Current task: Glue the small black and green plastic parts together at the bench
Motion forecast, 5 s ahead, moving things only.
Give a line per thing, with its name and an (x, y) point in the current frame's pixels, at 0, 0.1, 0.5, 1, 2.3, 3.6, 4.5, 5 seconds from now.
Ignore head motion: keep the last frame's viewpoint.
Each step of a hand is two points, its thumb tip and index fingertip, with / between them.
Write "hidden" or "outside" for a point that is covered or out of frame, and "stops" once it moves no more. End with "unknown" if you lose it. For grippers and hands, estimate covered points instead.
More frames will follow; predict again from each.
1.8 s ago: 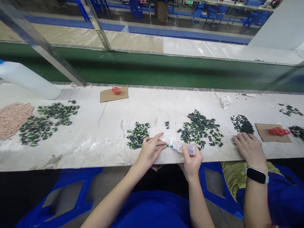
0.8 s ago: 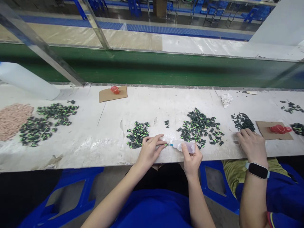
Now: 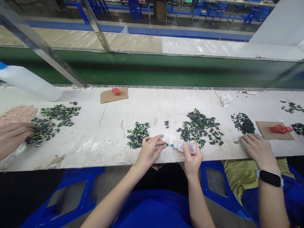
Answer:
small clear glue bottle with blue nozzle: (184, 147) (189, 144) (177, 131) (175, 133) (175, 133) (175, 133) (179, 133) (194, 144)
black and green plastic part: (167, 145) (166, 144) (166, 145) (166, 145) (169, 151) (175, 155) hidden hidden
tiny black plastic piece: hidden hidden (166, 118) (170, 140) (171, 151) (176, 155) hidden hidden
left hand: (164, 145)/(165, 137) (164, 145)/(165, 136) (163, 120)/(167, 119) (170, 138)/(171, 139) (167, 150)/(172, 151) (174, 157)/(176, 151) (160, 143)/(163, 144) (163, 146)/(166, 143)
right hand: (185, 143)/(186, 149) (188, 142)/(189, 144) (171, 134)/(180, 128) (171, 146)/(174, 140) (171, 152)/(171, 151) (178, 157)/(178, 157) (176, 137)/(179, 132) (194, 144)/(192, 141)

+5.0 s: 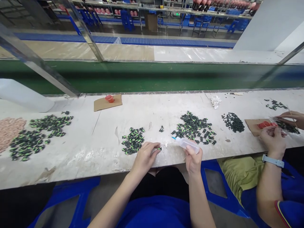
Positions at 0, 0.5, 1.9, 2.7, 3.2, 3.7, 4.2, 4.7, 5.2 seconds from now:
small clear glue bottle with blue nozzle: (187, 144) (176, 149) (176, 148) (181, 142) (170, 137) stops
black and green plastic part: (160, 149) (159, 148) (160, 148) (159, 148) (159, 149) (159, 149) (160, 149) (163, 152) (165, 157)
tiny black plastic piece: hidden hidden hidden hidden (161, 128) (163, 151) (165, 152) (164, 152) (167, 157)
left hand: (158, 149)/(161, 146) (158, 149)/(160, 143) (158, 149)/(159, 144) (158, 149)/(159, 144) (158, 130)/(161, 131) (160, 151)/(163, 153) (158, 149)/(161, 149) (160, 152)/(163, 153) (164, 158)/(166, 157)
right hand: (187, 144)/(186, 142) (175, 147)/(175, 152) (175, 145)/(179, 156) (178, 144)/(182, 141) (165, 140)/(176, 138) (163, 152)/(164, 151) (167, 152)/(166, 152) (166, 153)/(164, 153) (169, 157)/(167, 160)

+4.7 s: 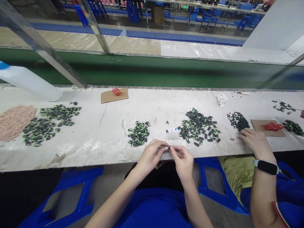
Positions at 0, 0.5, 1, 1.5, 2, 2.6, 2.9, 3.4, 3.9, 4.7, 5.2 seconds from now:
small clear glue bottle with blue nozzle: (174, 132) (174, 132) (174, 132) (174, 132) (174, 132) (174, 132) (171, 134) (156, 133) (161, 130) (188, 145) (182, 148)
black and green plastic part: (168, 147) (172, 151) (174, 154) (176, 155) (174, 155) hidden hidden hidden hidden hidden hidden
tiny black plastic piece: (170, 147) (173, 151) (175, 154) (176, 155) (175, 155) hidden hidden hidden hidden hidden hidden
left hand: (165, 147)/(168, 148) (170, 152)/(172, 151) (171, 156)/(175, 153) (174, 157)/(178, 157) (172, 155)/(176, 150) (147, 139)/(147, 141) (148, 138)/(146, 141) (149, 140)/(153, 138) (157, 147)/(155, 149) (163, 145)/(164, 144) (163, 145)/(164, 145)
right hand: (171, 148)/(170, 148) (174, 152)/(173, 154) (174, 156)/(180, 148) (175, 156)/(184, 152) (176, 156)/(180, 146) (174, 141)/(188, 129) (173, 139)/(174, 136) (153, 140)/(162, 128) (158, 135)/(162, 128) (188, 143)/(186, 145) (181, 145)/(183, 150)

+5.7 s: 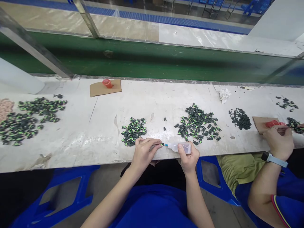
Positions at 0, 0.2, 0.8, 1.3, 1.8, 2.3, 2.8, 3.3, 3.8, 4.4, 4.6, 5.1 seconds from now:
small clear glue bottle with blue nozzle: (180, 148) (179, 148) (180, 147) (180, 147) (177, 132) (174, 131) stops
black and green plastic part: (162, 144) (162, 144) (162, 144) (162, 144) (161, 144) (161, 144) (161, 144) (165, 147) (168, 152) (170, 160) (169, 159) (168, 155)
tiny black plastic piece: (165, 129) (165, 129) (165, 129) (165, 129) (164, 128) (166, 141) (171, 145) (166, 147) (169, 152) (171, 160) (170, 158) (169, 155)
left hand: (161, 143)/(161, 144) (161, 143)/(161, 143) (160, 143)/(161, 144) (160, 143)/(161, 144) (156, 130)/(164, 130) (162, 138)/(167, 141) (161, 145)/(163, 142) (160, 147)/(164, 147) (166, 155)/(169, 152) (168, 161)/(172, 161) (168, 160)/(171, 161) (164, 155)/(171, 154)
right hand: (179, 144)/(180, 150) (179, 144)/(181, 150) (180, 144)/(183, 151) (180, 143)/(183, 153) (173, 135)/(183, 129) (169, 145)/(172, 136) (174, 147)/(170, 145) (167, 148)/(165, 146) (171, 155)/(168, 156) (171, 162)/(180, 153) (169, 162)/(177, 155) (170, 156)/(172, 144)

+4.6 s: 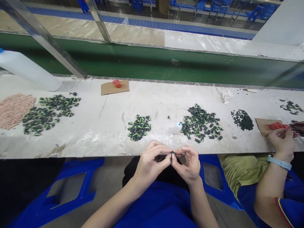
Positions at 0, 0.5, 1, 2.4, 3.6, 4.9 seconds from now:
small clear glue bottle with blue nozzle: (177, 128) (177, 128) (177, 128) (159, 126) (180, 141) (180, 140)
black and green plastic part: hidden hidden hidden (156, 137) (164, 140) (164, 140)
left hand: (172, 154)/(175, 155) (168, 149)/(174, 149) (171, 153)/(180, 154) (155, 138)/(156, 138) (161, 140)/(162, 138) (160, 140)/(162, 139)
right hand: (172, 156)/(180, 149) (173, 151)/(175, 140) (174, 154)/(182, 149) (158, 134)/(166, 123) (180, 139)/(179, 139) (180, 138)/(179, 144)

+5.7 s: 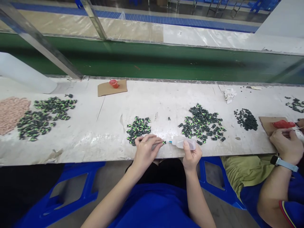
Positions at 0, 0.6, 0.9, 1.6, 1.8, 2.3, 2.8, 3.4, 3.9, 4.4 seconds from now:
small clear glue bottle with blue nozzle: (184, 144) (184, 119) (180, 113) stops
black and green plastic part: (164, 142) (164, 143) (164, 143) (164, 143) (164, 143) (165, 143) (168, 147) (170, 148) (172, 153) (169, 158)
tiny black plastic piece: (169, 118) (170, 118) (166, 121) (161, 144) (165, 144) (172, 147) (170, 148) (172, 149) (174, 154) (173, 158)
left hand: (161, 142)/(163, 142) (168, 118)/(171, 118) (164, 120)/(166, 122) (160, 144)/(161, 143) (159, 145)/(161, 138) (163, 143)/(166, 143) (164, 147)/(169, 147) (170, 150)/(172, 149) (171, 155)/(173, 154) (167, 158)/(173, 157)
right hand: (185, 141)/(184, 145) (177, 121)/(187, 115) (172, 115)/(177, 110) (164, 146)/(160, 145) (168, 145)/(164, 146) (174, 146)/(172, 146) (171, 149)/(169, 147) (175, 153)/(171, 153) (173, 156)/(176, 148) (172, 160)/(172, 150)

